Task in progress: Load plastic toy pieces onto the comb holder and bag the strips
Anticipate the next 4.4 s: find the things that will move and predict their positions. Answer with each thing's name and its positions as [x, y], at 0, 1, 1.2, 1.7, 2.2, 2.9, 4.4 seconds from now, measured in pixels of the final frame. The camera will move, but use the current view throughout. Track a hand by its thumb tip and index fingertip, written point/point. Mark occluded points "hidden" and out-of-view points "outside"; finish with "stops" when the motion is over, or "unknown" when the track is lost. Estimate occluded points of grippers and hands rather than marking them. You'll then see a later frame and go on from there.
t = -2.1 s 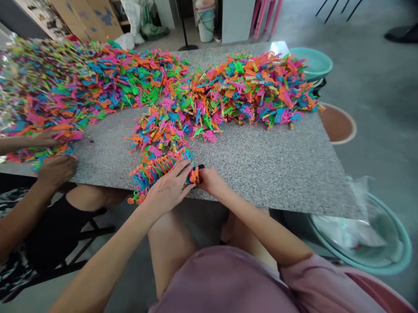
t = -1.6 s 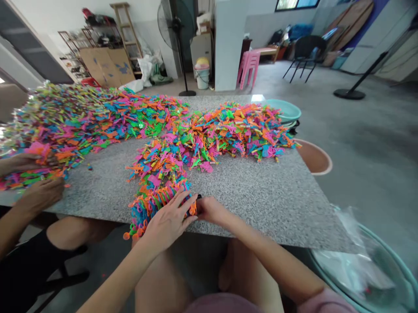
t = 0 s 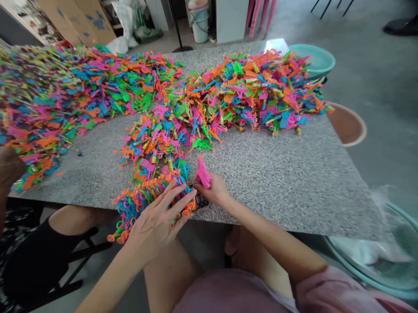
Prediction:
black comb holder with row of colorful toys: [158, 200] [157, 194] [156, 197] [152, 198] [153, 197] [151, 199] [150, 204]
pink plastic toy piece: [203, 173] [189, 181] [189, 182] [183, 186] [186, 191] [177, 191] [169, 190]
green and blue plastic toy piece: hidden hidden hidden [206, 161] [214, 168] [209, 190] [201, 190]
right hand: [198, 185]/[195, 182] [190, 185]/[190, 186] [195, 179]/[188, 179] [216, 165]/[211, 167] [215, 157]/[214, 155] [203, 209]/[202, 207] [199, 200]/[200, 196]

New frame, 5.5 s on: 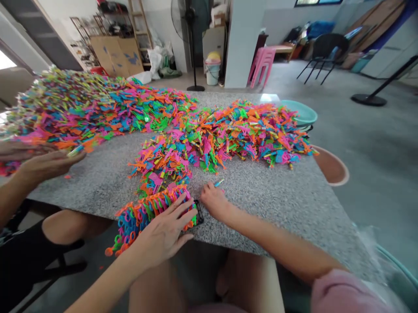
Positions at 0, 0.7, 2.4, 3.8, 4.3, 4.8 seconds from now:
pink and green plastic toy piece: [214, 185] [202, 190] hidden hidden hidden hidden
pink plastic toy piece: hidden hidden [206, 150] [197, 211] stops
green plastic toy piece: hidden hidden hidden [205, 172] [205, 172] [201, 183]
right hand: [205, 198]/[203, 194] [196, 202]/[194, 198] [203, 164]/[206, 158] [201, 224]/[198, 214] [213, 191]/[205, 187] [202, 176]/[201, 179]

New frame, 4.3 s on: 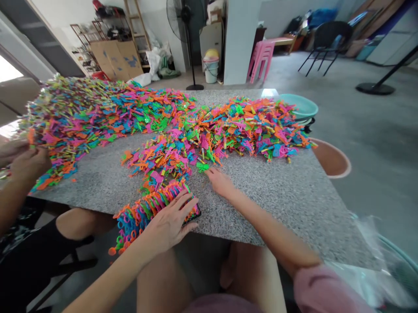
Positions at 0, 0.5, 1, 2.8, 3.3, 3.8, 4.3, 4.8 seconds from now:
black comb holder with row of colorful toys: [155, 210] [160, 207] [162, 208] hidden [230, 217] stops
clear plastic bag: hidden hidden hidden hidden [376, 267] outside outside [338, 298]
green plastic toy piece: [203, 167] [201, 180] [210, 181] hidden [243, 259] [243, 259] [243, 259] hidden
right hand: [212, 187]/[204, 183] [201, 173]/[200, 176] [207, 194]/[206, 189] [406, 312]/[399, 301] [332, 262]/[350, 276] outside outside [379, 262]/[362, 260]

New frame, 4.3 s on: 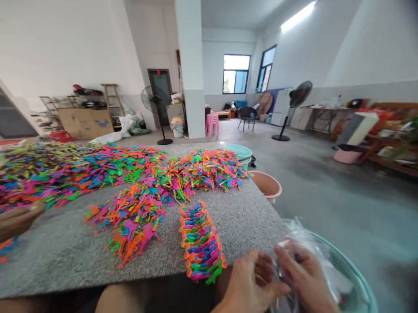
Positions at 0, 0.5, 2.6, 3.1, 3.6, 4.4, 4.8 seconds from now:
black comb holder with row of colorful toys: [201, 241] [201, 241] hidden [201, 308] [207, 312] [200, 307] [199, 305]
clear plastic bag: [282, 283] [250, 249] hidden [213, 243] [205, 247] [200, 257] [199, 262]
left hand: [283, 277]/[267, 269] [227, 238]/[221, 250] unknown
right hand: [276, 250]/[295, 270] [263, 224]/[266, 231] unknown

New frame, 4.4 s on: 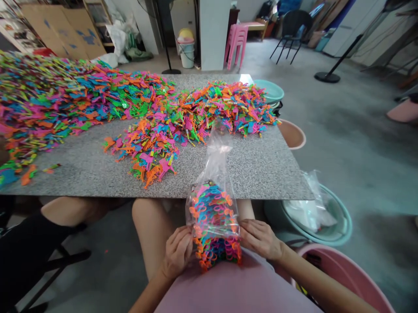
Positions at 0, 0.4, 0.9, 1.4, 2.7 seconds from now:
black comb holder with row of colorful toys: [214, 224] [214, 223] [207, 227] [212, 217] outside
clear plastic bag: [214, 191] [214, 195] [205, 217] [208, 210] outside
left hand: [190, 237]/[194, 236] [190, 226]/[195, 227] [195, 269]/[200, 270] [137, 180]/[129, 202] outside
right hand: [242, 237]/[235, 233] [238, 232]/[231, 230] [241, 260]/[239, 260] [233, 144]/[250, 163] outside

